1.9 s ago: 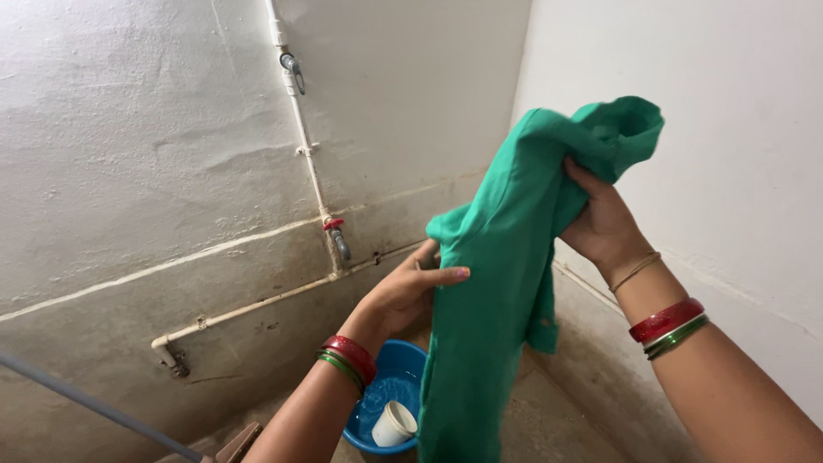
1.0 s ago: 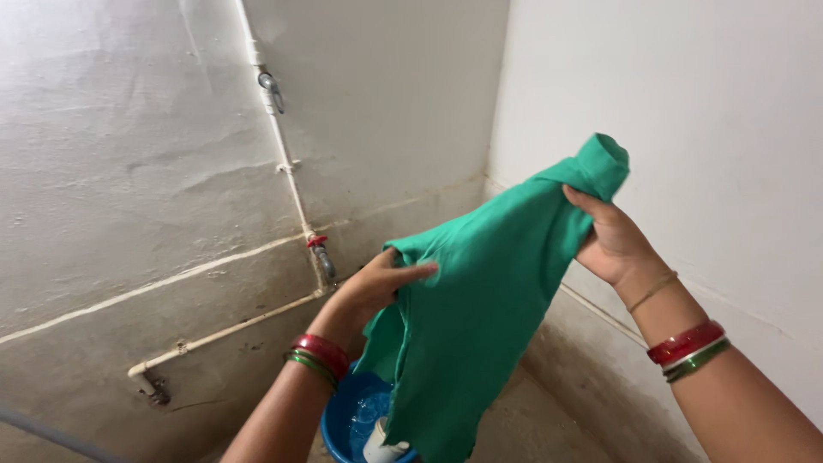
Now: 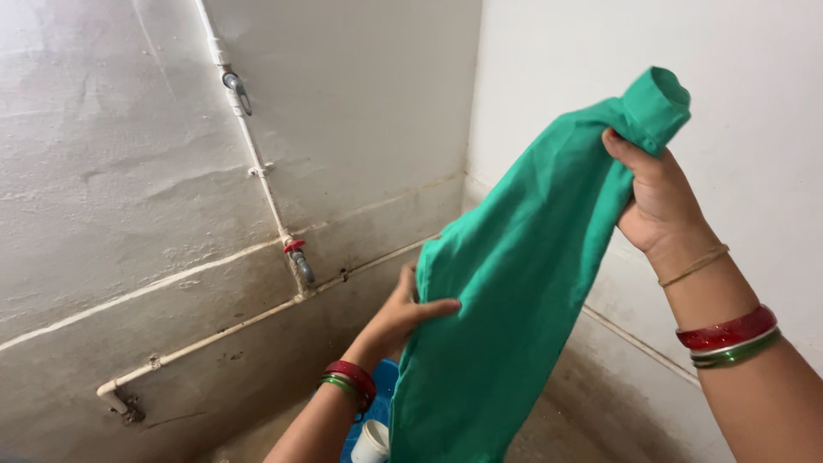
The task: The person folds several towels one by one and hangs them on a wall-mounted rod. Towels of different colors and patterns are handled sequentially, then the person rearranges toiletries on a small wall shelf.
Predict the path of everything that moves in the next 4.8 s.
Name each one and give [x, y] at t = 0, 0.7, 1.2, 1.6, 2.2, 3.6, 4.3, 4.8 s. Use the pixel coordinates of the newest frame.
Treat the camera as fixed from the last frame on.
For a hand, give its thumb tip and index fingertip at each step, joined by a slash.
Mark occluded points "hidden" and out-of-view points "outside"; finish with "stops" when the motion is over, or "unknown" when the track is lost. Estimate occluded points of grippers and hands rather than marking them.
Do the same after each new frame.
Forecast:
green shirt: [514, 283] [516, 306] [528, 288] [540, 257] [554, 266] [557, 265] [530, 268] [609, 235]
left hand: [455, 303]/[445, 273] [452, 222]/[492, 229] [479, 222]/[484, 224] [499, 218]/[489, 198] [519, 190]/[518, 189] [524, 189]/[525, 176] [547, 207]/[541, 187] [578, 177]/[573, 153]
right hand: [608, 130]/[597, 119] [553, 208]/[541, 251] [554, 196]/[538, 206] [590, 180]/[565, 178] [615, 172]/[594, 177] [599, 192]/[609, 170] [588, 227]/[593, 180] [735, 145]/[711, 143]

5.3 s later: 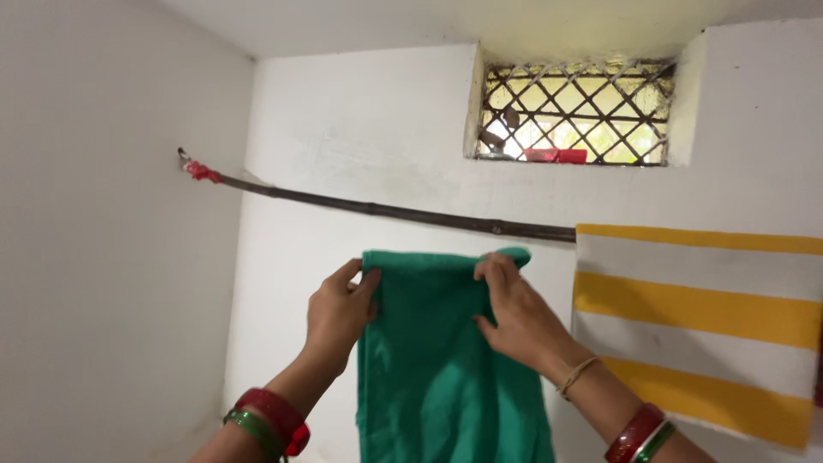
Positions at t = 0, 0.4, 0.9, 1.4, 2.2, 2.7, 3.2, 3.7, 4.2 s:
green shirt: [444, 360] [480, 257] [487, 301] [482, 293] [493, 287] [491, 296] [479, 292] stops
left hand: [374, 274]/[370, 267] [476, 192]/[427, 149] [477, 209]/[465, 220] [436, 238]/[421, 201] [437, 296]/[442, 251] [460, 268]/[458, 225] [497, 311]/[511, 255] [664, 372]/[670, 319] [718, 287]/[731, 253]
right hand: [476, 318]/[478, 278] [506, 203]/[513, 159] [510, 208]/[528, 228] [541, 276]/[567, 248] [520, 295]/[523, 258] [532, 270]/[542, 250] [598, 289]/[616, 249] [745, 358]/[776, 316] outside

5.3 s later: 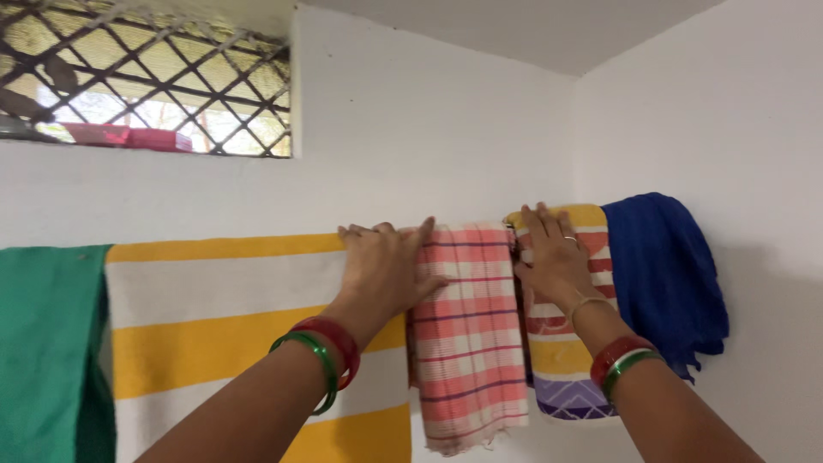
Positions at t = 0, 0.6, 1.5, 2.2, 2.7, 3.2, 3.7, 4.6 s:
green shirt: [51, 360] [51, 360] [51, 360] [51, 360] [51, 360] outside outside outside
yellow and white striped towel: [257, 367] [257, 367] [257, 367] [257, 367] [276, 359] [285, 365] [301, 342] [293, 341]
pink plaid towel: [467, 334] [467, 334] [467, 334] [467, 328] [470, 329] [451, 326] stops
left hand: [446, 285]/[426, 217] [455, 276]/[428, 219] [459, 289]/[442, 217] [317, 290]/[305, 234] [305, 302]/[299, 238] [102, 271]/[84, 247] [81, 280]/[75, 247] outside
right hand: [516, 263]/[524, 204] [603, 242]/[613, 199] [529, 236]/[531, 194] [377, 300]/[374, 238] [381, 280]/[381, 231] [198, 299]/[230, 237] [198, 290]/[209, 245] outside/[68, 408]

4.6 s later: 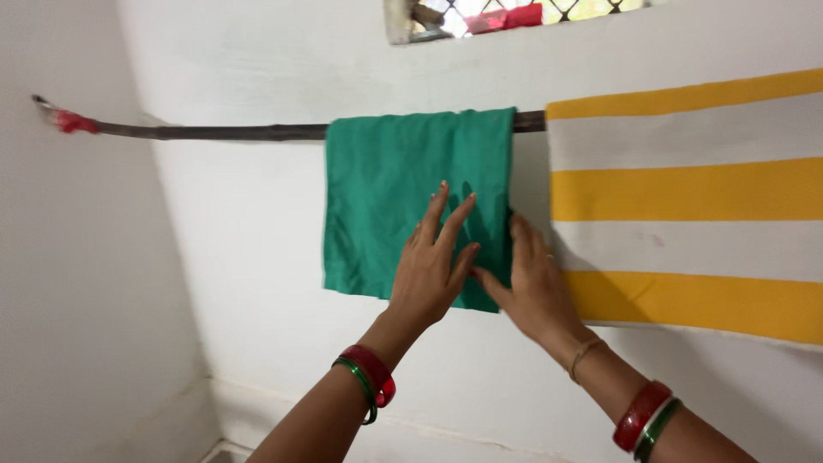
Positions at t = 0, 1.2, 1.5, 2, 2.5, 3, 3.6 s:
green shirt: [418, 208] [393, 217] [393, 221] [376, 220] [387, 226] [390, 220] [396, 212]
left hand: [476, 247]/[469, 198] [363, 258]/[388, 260] [357, 280]/[371, 286] [356, 286]/[379, 279] [390, 303]/[397, 306] [413, 301]/[434, 305] [599, 408]/[575, 335]
right hand: [478, 274]/[512, 217] [477, 268]/[463, 267] [473, 282]/[478, 282] [446, 292]/[445, 279] [441, 309]/[451, 312] [493, 298]/[487, 305] [628, 363]/[689, 309]

